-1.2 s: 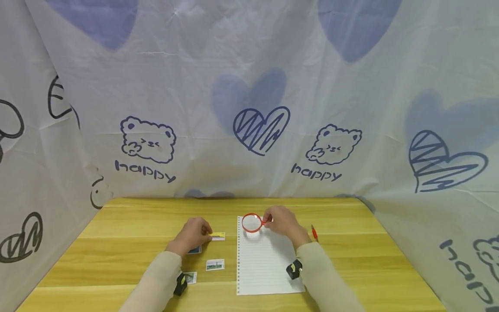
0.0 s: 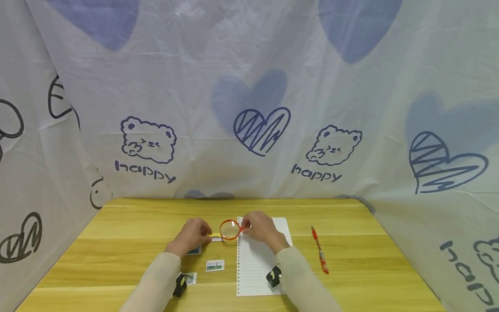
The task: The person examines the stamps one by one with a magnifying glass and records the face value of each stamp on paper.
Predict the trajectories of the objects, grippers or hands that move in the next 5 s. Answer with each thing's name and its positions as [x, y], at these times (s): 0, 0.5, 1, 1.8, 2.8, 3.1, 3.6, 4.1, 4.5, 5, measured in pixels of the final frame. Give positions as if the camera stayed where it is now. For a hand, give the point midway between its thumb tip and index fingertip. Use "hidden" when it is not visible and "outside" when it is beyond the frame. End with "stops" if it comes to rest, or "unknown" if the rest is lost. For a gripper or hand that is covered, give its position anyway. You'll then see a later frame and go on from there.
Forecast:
red magnifying glass: [237, 229] [233, 231] [231, 232] [230, 233] [229, 234] [229, 234] [235, 229] [253, 225] [268, 229] [293, 228]
right hand: [242, 227] [239, 228] [237, 229] [236, 230] [235, 231] [235, 230] [241, 228] [258, 225] [272, 227] [295, 226]

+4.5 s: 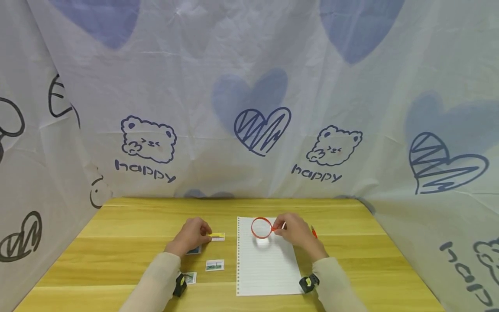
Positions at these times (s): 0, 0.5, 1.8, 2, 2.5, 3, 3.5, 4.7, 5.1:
red magnifying glass: [268, 229] [292, 228] [337, 236] [340, 237] [345, 241] [345, 242] [352, 245] stops
red pen: [315, 233] [315, 233] [315, 233] [315, 233] [315, 233] [315, 233] [315, 233] [316, 248] [313, 248]
left hand: [212, 232] [212, 231] [212, 231] [212, 231] [212, 231] [212, 232] [220, 232] [238, 254] [239, 254]
right hand: [272, 227] [295, 227] [337, 236] [339, 237] [346, 240] [346, 242] [334, 230] [312, 237] [310, 236]

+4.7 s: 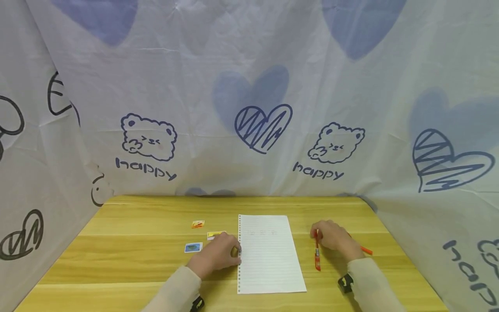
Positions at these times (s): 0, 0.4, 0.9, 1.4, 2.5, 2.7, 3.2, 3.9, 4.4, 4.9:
red pen: [317, 249] [316, 248] [312, 246] [308, 214] [279, 220] [272, 220] [267, 222] stops
right hand: [313, 235] [311, 234] [310, 233] [299, 219] [263, 226] [257, 226] [251, 229] stops

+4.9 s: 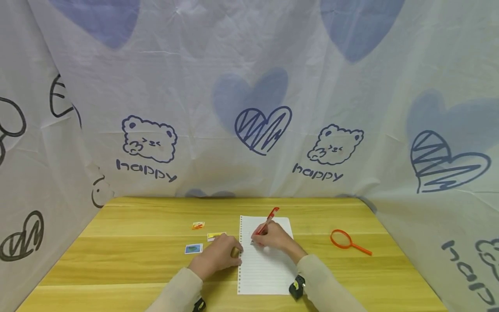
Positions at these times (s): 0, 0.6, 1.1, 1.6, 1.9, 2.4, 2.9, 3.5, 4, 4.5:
red pen: [266, 224] [266, 223] [267, 224] [267, 223] [268, 223] [276, 219] [285, 221] [294, 228] [303, 236] [310, 242]
right hand: [251, 234] [251, 233] [252, 233] [254, 232] [254, 233] [259, 227] [272, 224] [287, 222] [298, 225] [305, 228]

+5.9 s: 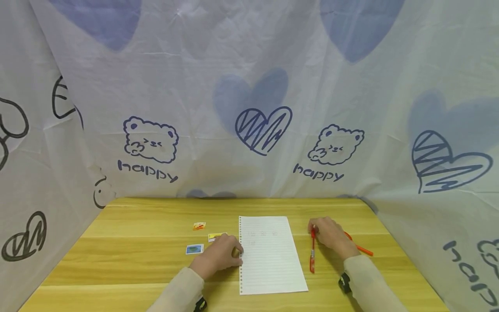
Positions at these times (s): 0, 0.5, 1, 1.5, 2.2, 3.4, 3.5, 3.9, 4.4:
red magnifying glass: [359, 248] [359, 248] [359, 248] [359, 248] [359, 248] [349, 242] [349, 242] [349, 241] [343, 236]
left hand: [242, 253] [242, 252] [242, 252] [234, 238] [198, 220] stops
right hand: [308, 229] [308, 230] [309, 232] [315, 224] [338, 230] [350, 239] [350, 239] [350, 242] [344, 237]

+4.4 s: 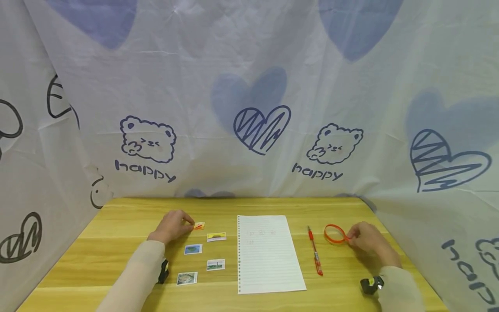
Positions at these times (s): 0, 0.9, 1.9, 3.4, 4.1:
red magnifying glass: [342, 237] [297, 223] [269, 221] [221, 221] [212, 222]
right hand: [343, 236] [301, 222] [273, 218] [228, 218] [220, 219]

